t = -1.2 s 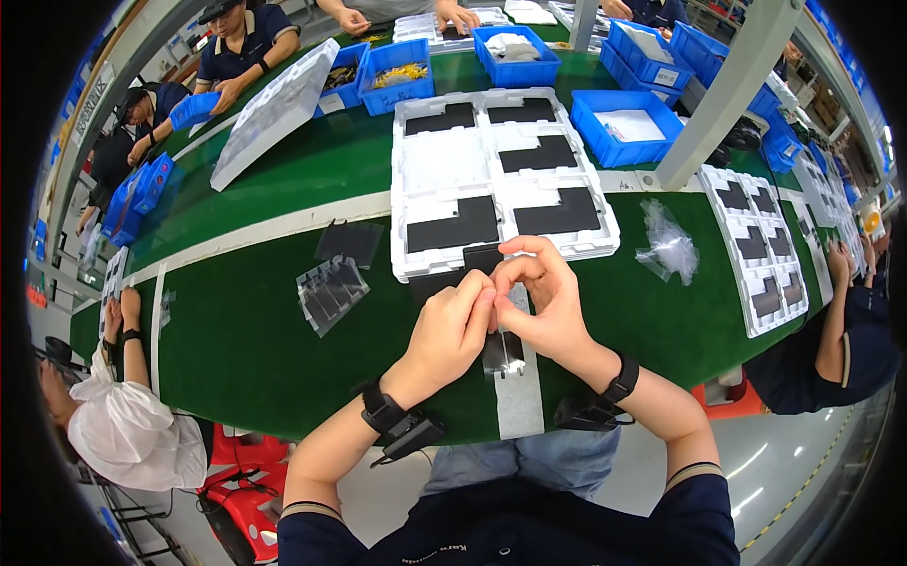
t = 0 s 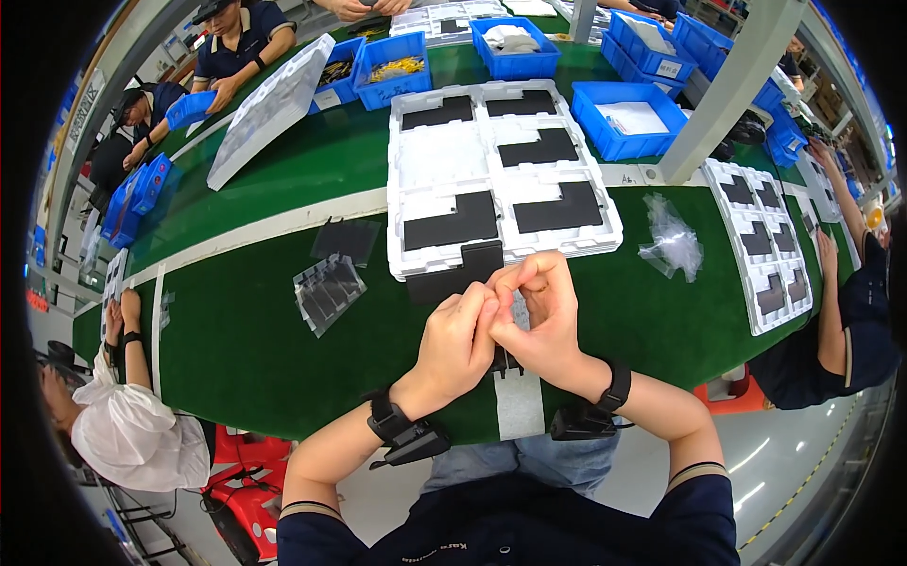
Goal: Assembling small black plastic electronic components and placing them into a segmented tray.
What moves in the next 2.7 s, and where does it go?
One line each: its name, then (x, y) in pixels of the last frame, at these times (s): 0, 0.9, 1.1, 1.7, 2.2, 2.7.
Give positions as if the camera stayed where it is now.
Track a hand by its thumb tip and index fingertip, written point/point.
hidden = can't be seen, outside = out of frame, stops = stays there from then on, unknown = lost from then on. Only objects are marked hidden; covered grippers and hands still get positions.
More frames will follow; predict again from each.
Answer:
right hand: (489, 307)/(517, 279) (489, 311)/(510, 293) (490, 315)/(508, 298) (491, 319)/(507, 304) (488, 321)/(503, 311) (488, 320)/(501, 310)

